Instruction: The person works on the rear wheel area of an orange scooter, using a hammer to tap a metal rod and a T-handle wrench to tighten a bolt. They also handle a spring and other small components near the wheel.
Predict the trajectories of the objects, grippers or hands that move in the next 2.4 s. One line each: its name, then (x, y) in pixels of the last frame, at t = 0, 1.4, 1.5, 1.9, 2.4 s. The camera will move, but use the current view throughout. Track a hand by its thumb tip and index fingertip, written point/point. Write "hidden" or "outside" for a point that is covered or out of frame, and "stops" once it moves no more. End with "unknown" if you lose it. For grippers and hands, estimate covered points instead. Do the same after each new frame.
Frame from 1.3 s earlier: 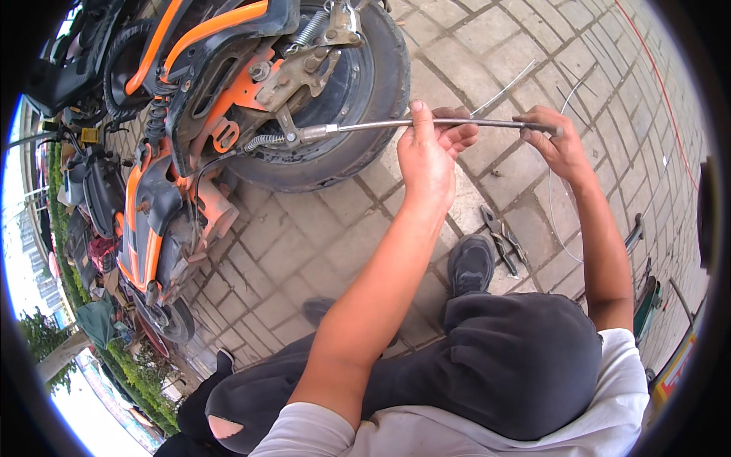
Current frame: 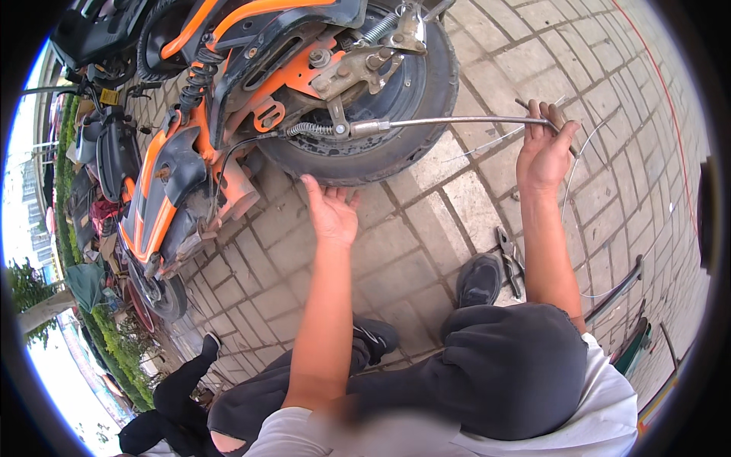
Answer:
left hand: (303, 175)/(324, 165) (264, 166)/(291, 155) (256, 157)/(281, 144) (281, 160)/(298, 153) (310, 191)/(339, 179)
right hand: (576, 123)/(550, 104) (579, 118)/(556, 90) (571, 108)/(558, 89) (544, 120)/(525, 98) (556, 116)/(540, 94)

